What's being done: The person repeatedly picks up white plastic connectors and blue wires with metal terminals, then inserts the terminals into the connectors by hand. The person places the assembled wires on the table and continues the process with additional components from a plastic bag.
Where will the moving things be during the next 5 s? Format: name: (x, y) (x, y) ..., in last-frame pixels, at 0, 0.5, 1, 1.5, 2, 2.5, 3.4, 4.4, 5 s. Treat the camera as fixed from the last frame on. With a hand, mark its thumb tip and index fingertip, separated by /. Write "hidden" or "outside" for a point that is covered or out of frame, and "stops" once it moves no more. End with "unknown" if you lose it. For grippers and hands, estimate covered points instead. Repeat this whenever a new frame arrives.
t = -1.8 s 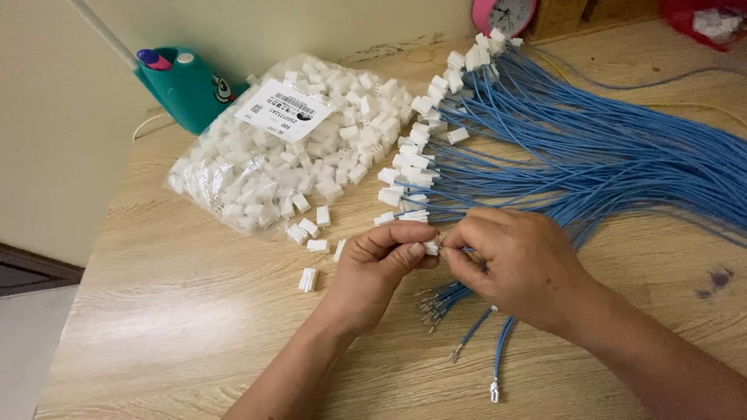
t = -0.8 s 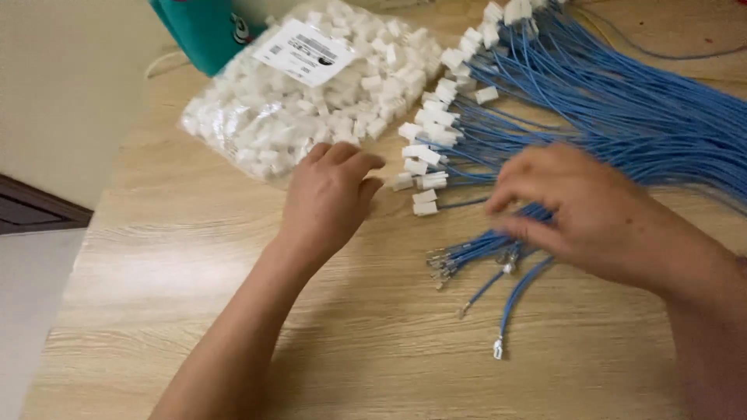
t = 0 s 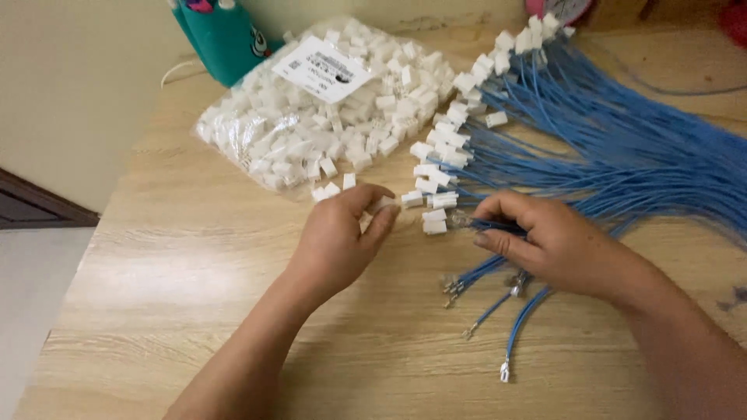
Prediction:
white plastic connector: (383, 205) (404, 209) (427, 212) (446, 201) (455, 208) (457, 209) (455, 216) (454, 209) (459, 219)
bunch of blue wires with metal terminals: (493, 225) (484, 198) (502, 208) (521, 188) (529, 204) (529, 202) (520, 221) (546, 201) (518, 226)
left hand: (393, 207)/(390, 203) (450, 188)/(465, 210) (459, 206)/(463, 209) (440, 205)/(453, 171) (448, 210)/(469, 194) (447, 210)/(465, 196) (455, 218)/(469, 202) (446, 209)/(460, 194) (453, 219)/(468, 207)
right hand: (477, 238)/(475, 233) (490, 201)/(483, 218) (481, 218)/(485, 204) (499, 201)/(494, 201) (493, 211)/(503, 221) (497, 206)/(509, 224) (494, 225)/(513, 236) (510, 208)/(542, 233) (502, 234)/(506, 234)

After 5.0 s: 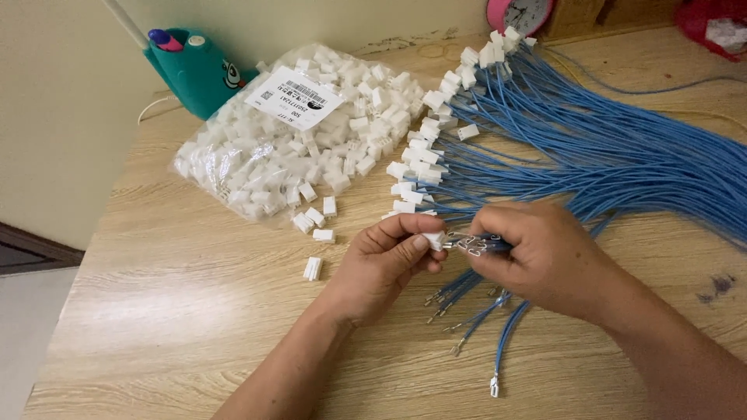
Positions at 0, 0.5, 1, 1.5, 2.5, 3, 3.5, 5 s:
white plastic connector: (433, 240) (437, 234) (425, 229) (421, 225) (384, 207) (410, 214) (418, 221) (427, 229)
bunch of blue wires with metal terminals: (488, 244) (477, 241) (478, 236) (479, 230) (516, 208) (507, 210) (490, 226) (483, 241)
left hand: (426, 241)/(440, 227) (429, 232)/(441, 217) (421, 230)/(430, 213) (425, 234)/(428, 208) (387, 219)/(388, 194) (415, 227)/(419, 205) (422, 235)/(425, 209) (429, 241)/(434, 217)
right hand: (474, 252)/(478, 252) (464, 242)/(466, 245) (456, 237)/(456, 243) (456, 233)/(451, 234) (485, 212)/(491, 234) (480, 212)/(489, 229) (466, 235)/(470, 230) (471, 242)/(467, 236)

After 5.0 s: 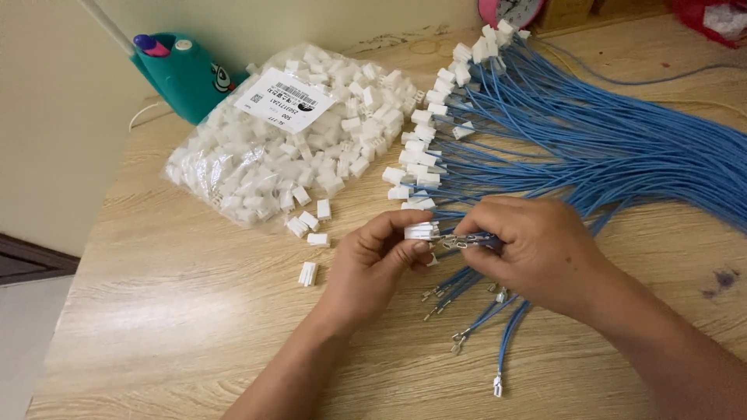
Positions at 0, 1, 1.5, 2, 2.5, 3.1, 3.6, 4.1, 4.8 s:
white plastic connector: (421, 231) (426, 236) (420, 232) (398, 204) hidden hidden hidden hidden hidden
white plastic connector: (323, 209) (323, 209) (323, 209) (323, 209) (323, 209) hidden hidden (398, 214) (410, 218)
bunch of blue wires with metal terminals: (479, 241) (471, 247) (464, 241) (491, 209) (462, 225) (475, 218) (486, 212) (485, 214) (480, 231)
left hand: (424, 243)/(428, 218) (431, 245)/(437, 223) (426, 241)/(426, 217) (394, 213)/(396, 180) (427, 229)/(433, 220) (323, 202)/(313, 200) (350, 194)/(355, 173) (383, 211)/(388, 199) (410, 225)/(417, 229)
right hand: (467, 243)/(462, 237) (457, 255)/(452, 251) (447, 245)/(445, 245) (464, 215)/(445, 212) (446, 240)/(428, 232) (455, 236)/(445, 230) (461, 226)/(452, 222) (458, 223)/(451, 225) (449, 238)/(440, 231)

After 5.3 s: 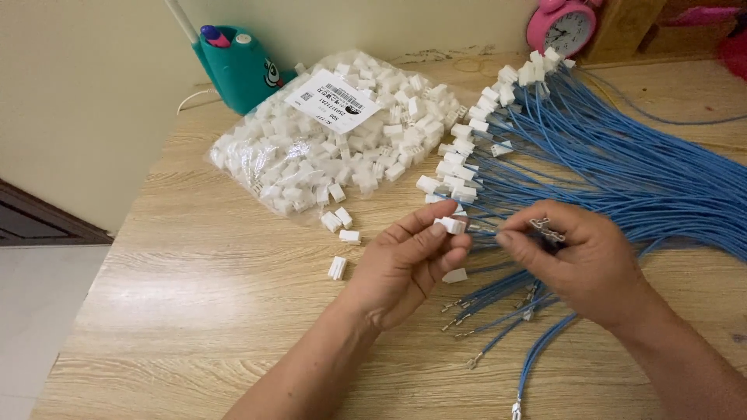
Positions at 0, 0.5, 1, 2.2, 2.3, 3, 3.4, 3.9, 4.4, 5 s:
white plastic connector: (452, 225) (455, 229) (458, 229) (457, 232) (459, 232) (458, 234) (459, 240) (462, 242) (447, 219) hidden
bunch of blue wires with metal terminals: (549, 234) (549, 238) (546, 238) (541, 245) (547, 244) (538, 257) (529, 263) (520, 256) (528, 227) (498, 243)
left hand: (443, 232)/(453, 206) (442, 227)/(458, 217) (450, 241)/(455, 220) (459, 247)/(459, 218) (459, 247)/(461, 213) (462, 249)/(466, 224) (467, 254)/(471, 227) (466, 253)/(473, 227) (445, 224)/(454, 207) (490, 246)/(490, 223)
right hand: (503, 240)/(504, 237) (500, 245)/(503, 238) (499, 245)/(502, 240) (500, 249)/(502, 250) (502, 248)/(505, 249) (498, 255)/(506, 259) (506, 265)/(507, 262) (490, 260)/(489, 256) (498, 235)/(491, 235) (482, 258)/(464, 259)

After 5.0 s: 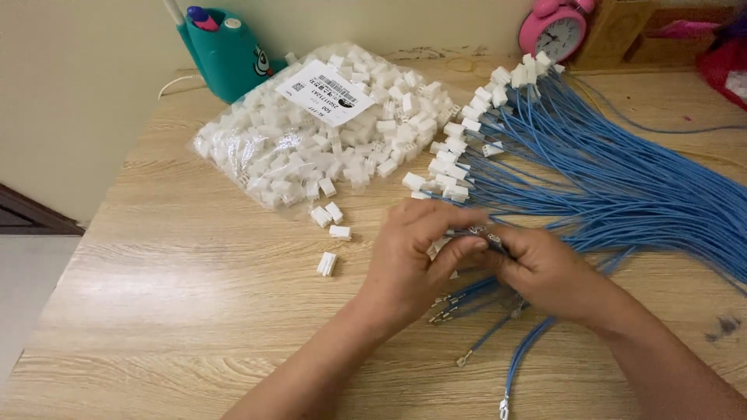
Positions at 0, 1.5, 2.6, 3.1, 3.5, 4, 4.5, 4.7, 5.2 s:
white plastic connector: (340, 232) (408, 205) (448, 228) (454, 231) (452, 234) (453, 236) (457, 240) (462, 240) (423, 203)
bunch of blue wires with metal terminals: (491, 239) (547, 223) (553, 225) (546, 226) (538, 230) (519, 244) (507, 245) (506, 248) (538, 214)
left hand: (484, 242)/(486, 219) (415, 210)/(416, 198) (445, 235)/(460, 212) (447, 236)/(458, 228) (443, 237)/(459, 224) (446, 236)/(461, 225) (454, 244)/(462, 232) (458, 244)/(467, 231) (426, 211)/(425, 183)
right hand: (474, 254)/(456, 255) (502, 231)/(506, 237) (507, 237)/(509, 232) (503, 240)/(514, 245) (500, 242)/(497, 241) (502, 247)/(499, 248) (484, 250)/(487, 250) (478, 254)/(484, 255) (502, 222)/(483, 218)

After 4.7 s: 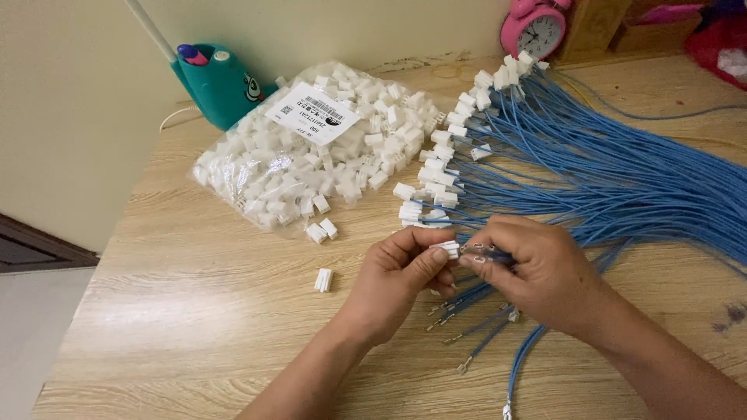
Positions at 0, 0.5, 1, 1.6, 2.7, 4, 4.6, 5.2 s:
white plastic connector: (447, 250) (407, 216) hidden hidden hidden hidden hidden hidden
white plastic connector: (323, 280) (323, 280) (323, 280) (323, 280) (440, 221) (446, 220) (460, 232) (406, 214)
bunch of blue wires with metal terminals: (490, 254) (522, 217) (503, 232) (514, 217) (528, 227) (525, 226) (508, 236) (508, 208)
left hand: (445, 254)/(453, 240) (411, 223)/(408, 196) (447, 244)/(458, 241) (320, 239)/(318, 226) (422, 206)/(437, 206) (431, 212)/(434, 221) (449, 224)/(448, 229) (428, 212)/(423, 191)
right hand: (464, 262)/(470, 262) (488, 227)/(471, 225) (483, 245)/(473, 256) (490, 236)/(488, 232) (490, 240)/(501, 243) (494, 237)/(522, 252) (486, 245)/(510, 258) (487, 223)/(469, 233)

